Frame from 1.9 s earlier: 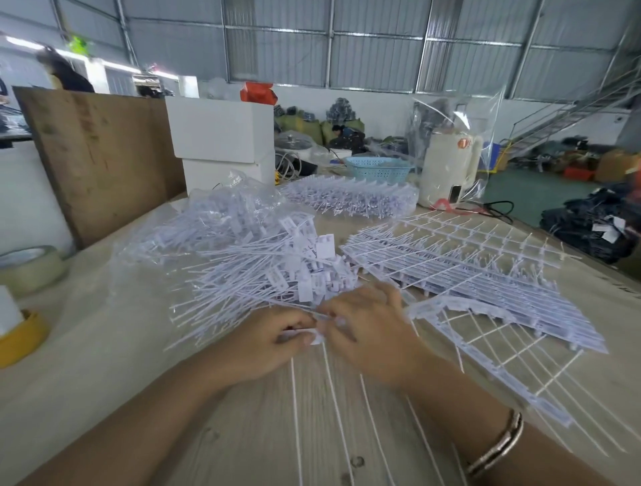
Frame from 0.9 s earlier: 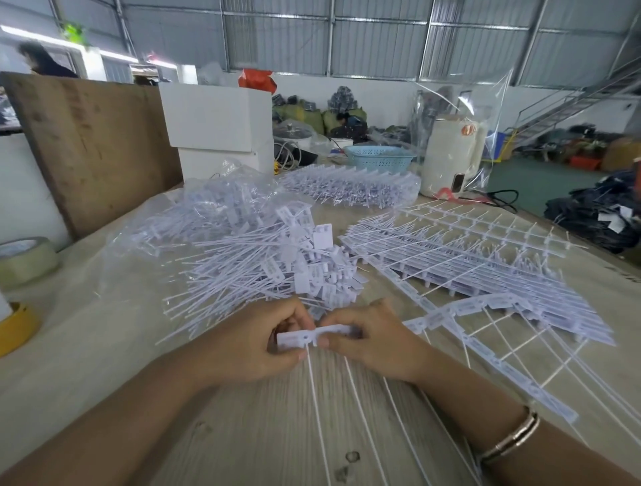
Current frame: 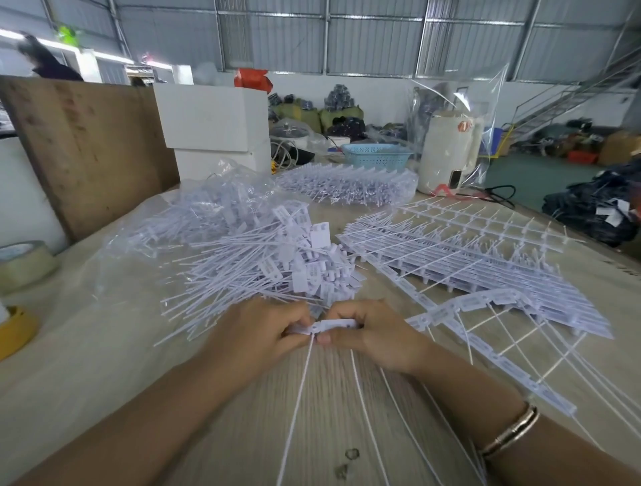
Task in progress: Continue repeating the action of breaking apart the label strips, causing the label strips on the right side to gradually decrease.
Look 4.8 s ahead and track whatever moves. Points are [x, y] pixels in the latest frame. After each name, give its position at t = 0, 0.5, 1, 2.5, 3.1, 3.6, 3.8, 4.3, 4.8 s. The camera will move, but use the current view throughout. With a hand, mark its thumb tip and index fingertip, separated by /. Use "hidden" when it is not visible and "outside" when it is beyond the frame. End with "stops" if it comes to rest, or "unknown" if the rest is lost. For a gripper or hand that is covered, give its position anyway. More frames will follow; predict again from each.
white plastic label strip: [419, 322] [448, 309] [423, 319] [449, 327] [383, 321] [419, 334] [426, 329] [359, 331] [352, 323]
white label tie: hidden [299, 357] [279, 365] stops
white label tie: hidden hidden hidden hidden [291, 330] [300, 359] stops
left hand: [312, 337]/[310, 328] [316, 354]/[319, 346] [309, 316]/[316, 315] [323, 326]/[306, 330] [305, 323]/[274, 328] [321, 324]/[309, 342] [334, 336]/[329, 342] [333, 319]/[317, 329] [326, 310]/[332, 320]
right hand: [312, 338]/[324, 337] [341, 315]/[339, 318] [323, 332]/[323, 310] [322, 308]/[341, 332] [355, 294]/[364, 316] [313, 311]/[321, 327] [318, 321]/[325, 346] [327, 309]/[346, 351] [325, 297]/[325, 328]

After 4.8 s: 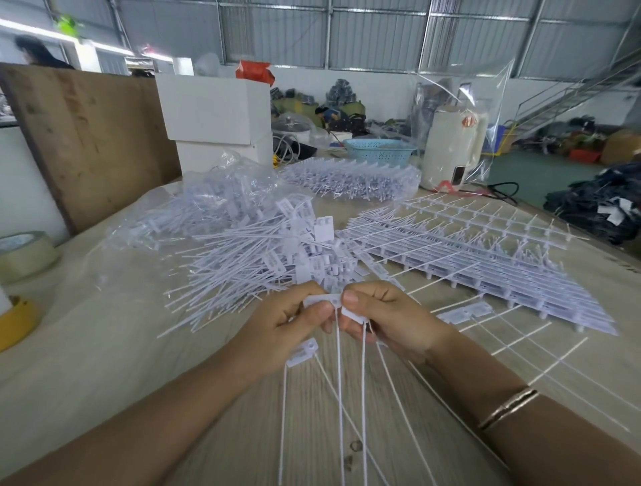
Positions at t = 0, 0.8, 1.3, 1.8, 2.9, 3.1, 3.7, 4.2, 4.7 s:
white plastic label strip: [358, 316] [449, 320] [423, 319] [427, 312] [401, 321] [447, 312] [421, 315] [436, 313] [354, 316]
white label tie: hidden [311, 305] [317, 359] [317, 359] [317, 359] [317, 359] hidden hidden hidden
white label tie: hidden hidden hidden hidden [324, 310] [308, 294] hidden hidden hidden
left hand: [331, 303]/[337, 314] [307, 293]/[306, 322] [312, 307]/[320, 318] [330, 310]/[306, 333] [327, 304]/[305, 316] [300, 276]/[290, 303] [343, 320]/[331, 333] [341, 322]/[320, 336] [335, 304]/[321, 309]
right hand: [330, 290]/[331, 320] [339, 291]/[338, 313] [306, 338]/[303, 278] [314, 326]/[317, 310] [362, 276]/[349, 297] [338, 306]/[335, 321] [340, 292]/[323, 287] [330, 313]/[348, 340] [334, 292]/[338, 332]

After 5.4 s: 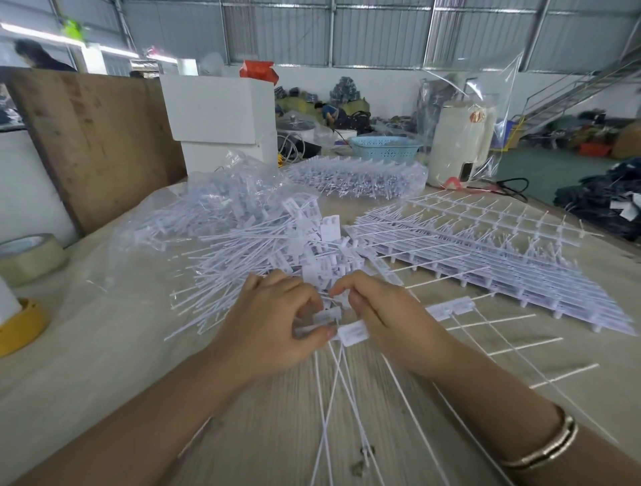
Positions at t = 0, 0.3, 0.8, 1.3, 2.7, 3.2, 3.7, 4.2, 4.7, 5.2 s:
white plastic label strip: [433, 312] [435, 309] [430, 287] [365, 318] [344, 321] [365, 317] [370, 312] [367, 304] [369, 303] [353, 317]
white label tie: [324, 318] [324, 344] hidden hidden hidden hidden hidden hidden hidden hidden
white label tie: hidden hidden hidden hidden hidden hidden hidden [336, 299] [327, 324] hidden
left hand: [338, 326]/[319, 316] [334, 309]/[330, 324] [340, 306]/[328, 322] [348, 310]/[333, 316] [353, 322]/[342, 335] [347, 309]/[343, 314] [350, 300]/[340, 305] [343, 293]/[349, 304] [328, 311]/[307, 329] [337, 294]/[337, 318]
right hand: [349, 290]/[330, 293] [356, 285]/[337, 283] [339, 295]/[350, 313] [343, 299]/[363, 327] [340, 292]/[340, 306] [345, 294]/[357, 334] [352, 281]/[370, 322] [348, 277]/[358, 324] [356, 267]/[349, 307] [363, 282]/[335, 263]

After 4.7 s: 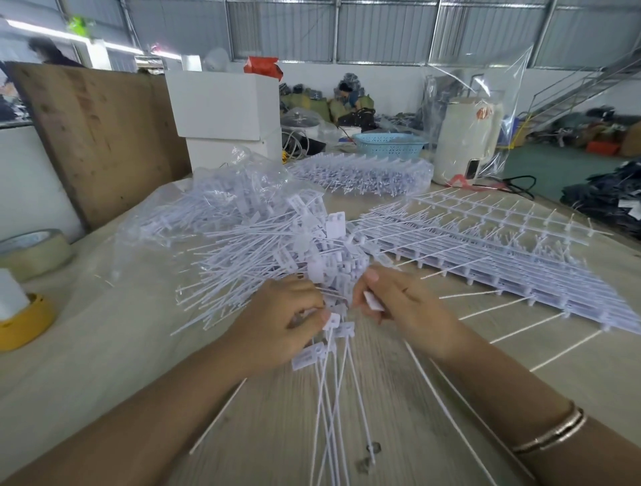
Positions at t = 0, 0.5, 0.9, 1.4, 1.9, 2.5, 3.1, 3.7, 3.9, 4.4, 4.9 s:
white plastic label strip: [375, 302] [358, 315] [345, 308] [361, 318] [361, 305] [362, 312] [335, 300] [338, 296] [375, 290] hidden hidden
bunch of white label ties: [322, 356] [322, 356] [322, 356] [322, 356] [322, 356] [322, 356] [322, 356] [322, 356] [322, 356] [322, 356] [302, 378]
white label tie: hidden hidden hidden hidden hidden hidden [315, 293] [319, 287] [316, 280] hidden hidden
left hand: [332, 309]/[311, 327] [342, 292]/[342, 316] [334, 296]/[325, 322] [348, 306]/[338, 317] [341, 289]/[336, 307] [342, 317]/[324, 312] [329, 287]/[329, 306] [340, 285]/[344, 296] [322, 274]/[337, 288] [329, 297]/[290, 285] [326, 396]/[227, 402]
right hand: [361, 265]/[354, 305] [368, 280]/[340, 261] [340, 290]/[362, 315] [341, 294]/[355, 335] [347, 276]/[364, 322] [356, 272]/[337, 287] [339, 304]/[347, 333] [340, 282]/[322, 302] [362, 258]/[360, 297] [319, 290]/[324, 293] [324, 368]/[310, 380]

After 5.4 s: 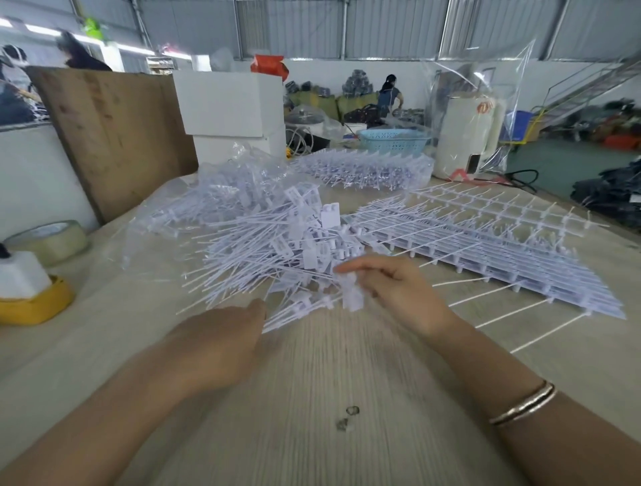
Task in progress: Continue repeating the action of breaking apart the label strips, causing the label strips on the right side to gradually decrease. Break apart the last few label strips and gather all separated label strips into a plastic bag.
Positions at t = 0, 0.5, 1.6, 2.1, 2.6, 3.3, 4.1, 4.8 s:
white plastic label strip: [379, 248] [379, 248] [409, 277] [476, 284] [448, 342] [410, 344] [380, 228] [408, 312]
bunch of white label ties: [292, 311] [275, 156] [298, 208] [295, 229] stops
left hand: [263, 329]/[260, 325] [255, 186]/[250, 197] [315, 227]/[315, 179] [344, 275]/[346, 238] [472, 381]/[435, 379] [416, 376]/[402, 374] [311, 251]/[313, 258] [294, 291]/[304, 294]
right hand: [359, 268]/[334, 270] [398, 237]/[376, 233] [409, 281]/[400, 253] [449, 214]/[429, 203] [411, 262]/[398, 240] [392, 252]/[379, 240] [343, 218]/[388, 220] [358, 282]/[385, 299]

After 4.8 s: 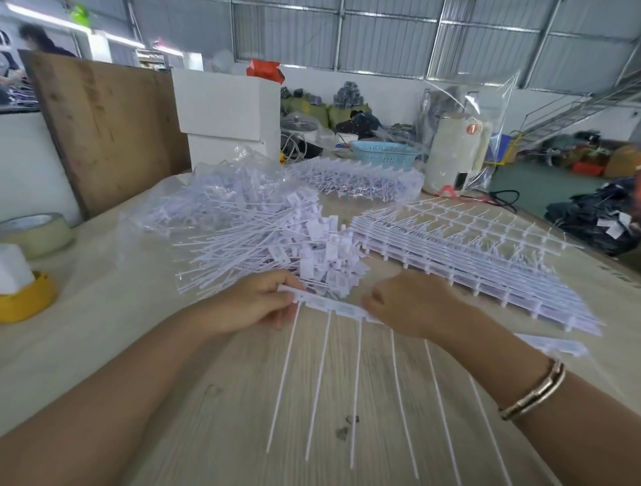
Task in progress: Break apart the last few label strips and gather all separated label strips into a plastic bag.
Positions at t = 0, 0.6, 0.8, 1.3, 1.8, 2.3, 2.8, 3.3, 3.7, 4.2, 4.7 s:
white plastic label strip: [406, 321] [437, 332] [432, 332] [435, 334] [434, 334] [437, 334] [458, 335] [463, 336] [451, 337] [459, 338] [450, 335]
white label tie: hidden hidden hidden hidden hidden [304, 303] [303, 324] [294, 320] stops
white label tie: hidden hidden hidden hidden hidden hidden hidden [315, 309] [313, 304] [310, 299] [301, 321]
left hand: [291, 296]/[302, 299] [313, 315]/[315, 313] [310, 318]/[309, 311] [311, 315]/[303, 311] [315, 311]/[305, 313] [315, 300]/[304, 305] [314, 319]/[312, 314] [314, 290]/[302, 314] [321, 299]/[308, 311] [309, 293]/[310, 303] [309, 300]/[303, 300]
right hand: [357, 289]/[380, 307] [317, 319]/[321, 310] [316, 314]/[313, 307] [318, 307]/[313, 308] [312, 318]/[314, 309] [319, 302]/[319, 316] [324, 313]/[324, 292] [321, 322]/[321, 300] [323, 310]/[322, 313] [331, 290]/[325, 306] [314, 322]/[314, 286]

